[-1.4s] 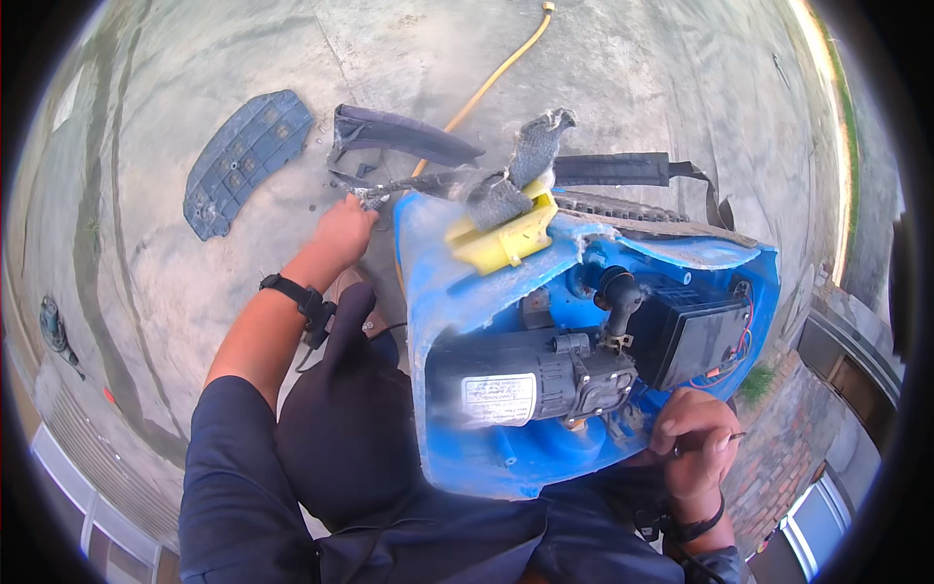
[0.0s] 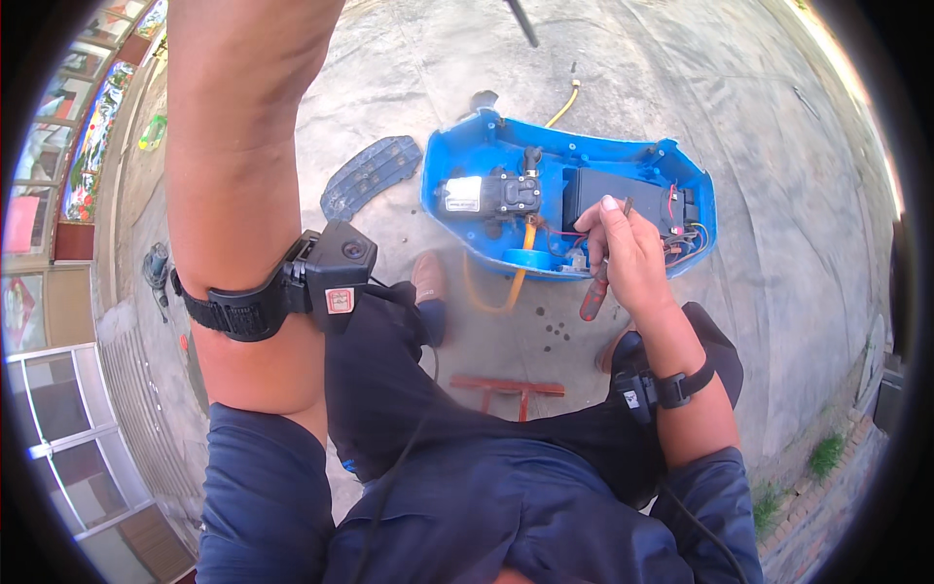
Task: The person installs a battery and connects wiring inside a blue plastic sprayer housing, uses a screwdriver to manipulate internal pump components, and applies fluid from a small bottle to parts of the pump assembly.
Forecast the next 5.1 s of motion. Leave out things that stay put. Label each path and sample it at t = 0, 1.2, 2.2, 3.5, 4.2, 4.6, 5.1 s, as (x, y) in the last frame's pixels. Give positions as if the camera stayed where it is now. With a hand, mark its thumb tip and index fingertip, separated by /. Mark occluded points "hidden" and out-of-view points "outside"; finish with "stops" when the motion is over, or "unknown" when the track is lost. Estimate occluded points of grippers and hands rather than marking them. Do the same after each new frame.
large screwdriver with white, grey and red handle: (520, 20) (459, 99) (466, 101) (510, 102) (497, 102) stops
right hand: (607, 199)/(583, 231) (628, 217)/(598, 249) stops

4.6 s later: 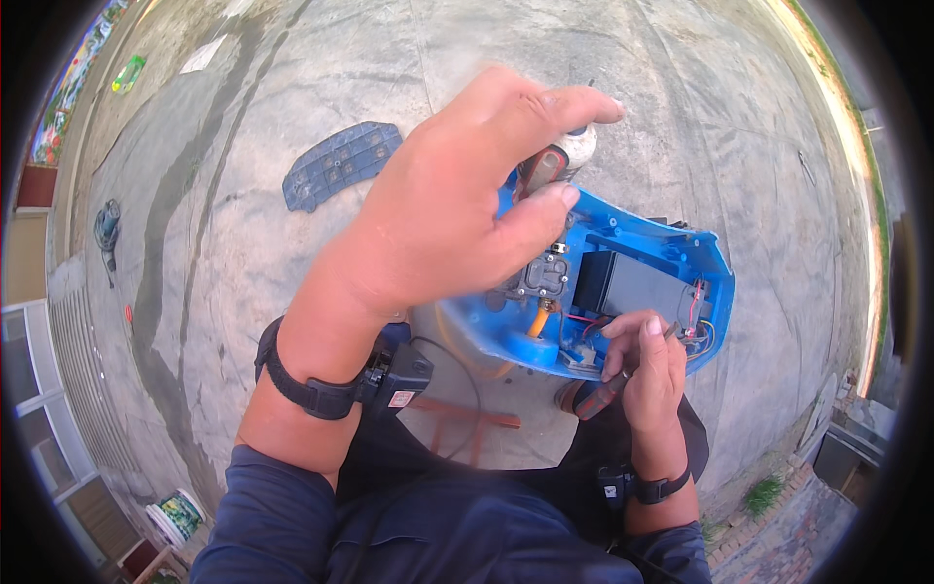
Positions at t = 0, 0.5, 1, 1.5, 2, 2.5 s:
large screwdriver with white, grey and red handle: (558, 161) (554, 157) (547, 157) (543, 152) stops
left hand: (543, 191)/(592, 115) (540, 179)/(607, 104) (549, 190)/(595, 103) (527, 173)/(581, 105) (536, 186)/(590, 103) (545, 191)/(585, 100)

